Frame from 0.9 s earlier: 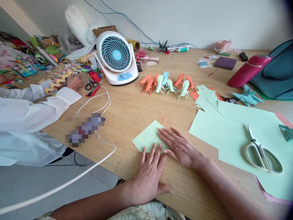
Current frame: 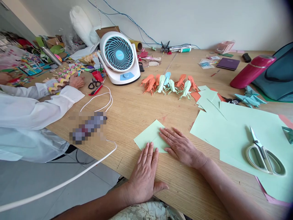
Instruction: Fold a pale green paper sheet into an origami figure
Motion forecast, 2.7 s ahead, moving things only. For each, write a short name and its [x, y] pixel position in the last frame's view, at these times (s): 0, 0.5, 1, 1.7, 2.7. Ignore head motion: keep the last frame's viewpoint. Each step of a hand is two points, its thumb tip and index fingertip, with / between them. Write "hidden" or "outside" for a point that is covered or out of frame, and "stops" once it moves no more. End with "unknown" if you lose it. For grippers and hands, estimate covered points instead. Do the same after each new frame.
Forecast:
left hand: [170, 185]/[158, 149] [165, 185]/[157, 150] [165, 183]/[157, 151] [174, 186]/[167, 151] [161, 178]/[161, 151]

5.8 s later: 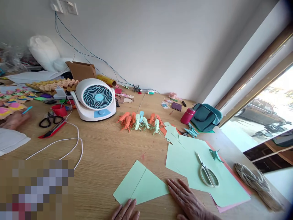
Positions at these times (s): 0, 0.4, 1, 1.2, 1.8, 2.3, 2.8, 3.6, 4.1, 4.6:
pale green folded paper sheet: [140, 185] [139, 184] [140, 192] [141, 202] outside [156, 208] [156, 200] [168, 200] [170, 184] [174, 180]
right hand: [176, 219]/[168, 188] [177, 217]/[169, 187] outside/[171, 202] outside/[172, 219] outside [187, 208]/[181, 206] [176, 169]/[175, 171] [177, 173]/[178, 181] [190, 166]/[191, 172] [197, 158]/[196, 159]

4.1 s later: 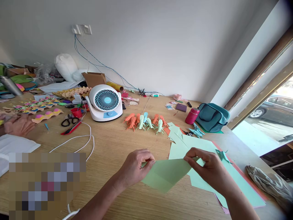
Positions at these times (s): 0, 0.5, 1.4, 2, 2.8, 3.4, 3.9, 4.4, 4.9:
pale green folded paper sheet: [166, 173] [171, 171] [164, 166] [157, 178] [157, 168] [157, 168] [154, 169] [159, 166] [160, 163]
left hand: [153, 160]/[151, 168] [147, 157]/[145, 165] [152, 164]/[145, 171] [153, 167]/[142, 173] [150, 163]/[150, 164] [150, 164]/[150, 163] [146, 158]/[146, 161] [146, 162]/[149, 157] [150, 169]/[152, 161]
right hand: [185, 157]/[187, 164] [193, 151]/[194, 153] [168, 167]/[171, 175] [164, 169]/[163, 174] [166, 165]/[167, 153] [168, 166]/[169, 153] [166, 171]/[162, 162] stops

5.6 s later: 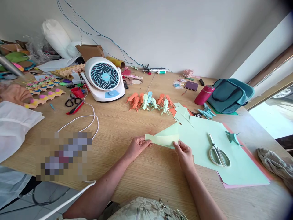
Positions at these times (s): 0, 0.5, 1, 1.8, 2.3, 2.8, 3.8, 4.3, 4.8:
pale green folded paper sheet: [166, 137] [164, 136] [166, 135] [167, 132] [157, 140] [159, 147] [163, 147] [163, 148] [166, 155]
left hand: [152, 141]/[154, 142] [151, 138]/[152, 141] [156, 146]/[155, 137] [164, 156]/[161, 150] [151, 140]/[151, 127] [156, 148]/[159, 138] [156, 142]/[157, 139] [154, 142]/[156, 140] [165, 161]/[166, 151]
right hand: [175, 143]/[175, 150] [174, 143]/[176, 150] [177, 141]/[180, 132] [166, 146]/[163, 144] [164, 151]/[165, 153] [167, 152]/[166, 152] [176, 146]/[174, 142] [176, 147]/[175, 141] [173, 154]/[172, 147]

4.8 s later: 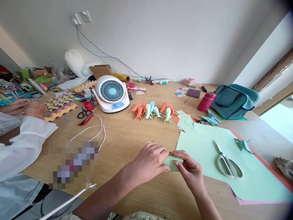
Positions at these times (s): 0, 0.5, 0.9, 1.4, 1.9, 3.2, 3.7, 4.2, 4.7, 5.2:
pale green folded paper sheet: [168, 163] [171, 156] [174, 161] [176, 165] [176, 165] [172, 166] [169, 163] [168, 158] [163, 156] [157, 155]
left hand: [168, 169]/[168, 159] [168, 160]/[173, 155] [174, 165]/[175, 161] [177, 165]/[170, 167] [175, 165]/[167, 167] [173, 163]/[165, 167] [166, 160]/[164, 159] [153, 152]/[161, 145] [155, 145]/[156, 139] [148, 151]/[150, 143]
right hand: [175, 161]/[174, 154] [181, 159]/[180, 150] [185, 158]/[182, 155] [186, 160]/[184, 161] [186, 159]/[183, 160] [179, 160]/[180, 163] [181, 157]/[181, 160] [187, 154]/[187, 156] [182, 153]/[181, 152] [178, 165]/[176, 157]

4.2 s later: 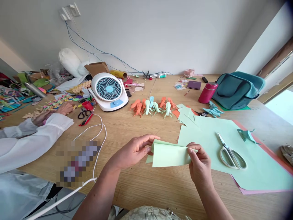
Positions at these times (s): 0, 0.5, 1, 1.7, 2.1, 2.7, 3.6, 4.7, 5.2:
pale green folded paper sheet: [168, 154] [163, 152] [158, 151] [159, 147] [160, 146] [160, 146] [158, 150] stops
left hand: [153, 149]/[161, 141] [155, 142]/[156, 136] [149, 147]/[151, 140] [158, 175]/[163, 157] [160, 190]/[164, 159] [163, 168]/[166, 158] [164, 170]/[169, 158] [155, 161]/[153, 162] [164, 171]/[166, 155]
right hand: [188, 148]/[188, 151] [183, 148]/[182, 147] [179, 160]/[176, 152] [161, 171]/[154, 163] [165, 171]/[162, 157] [170, 169]/[168, 154] [170, 156]/[165, 154] [173, 162]/[165, 154] [172, 163]/[165, 155]

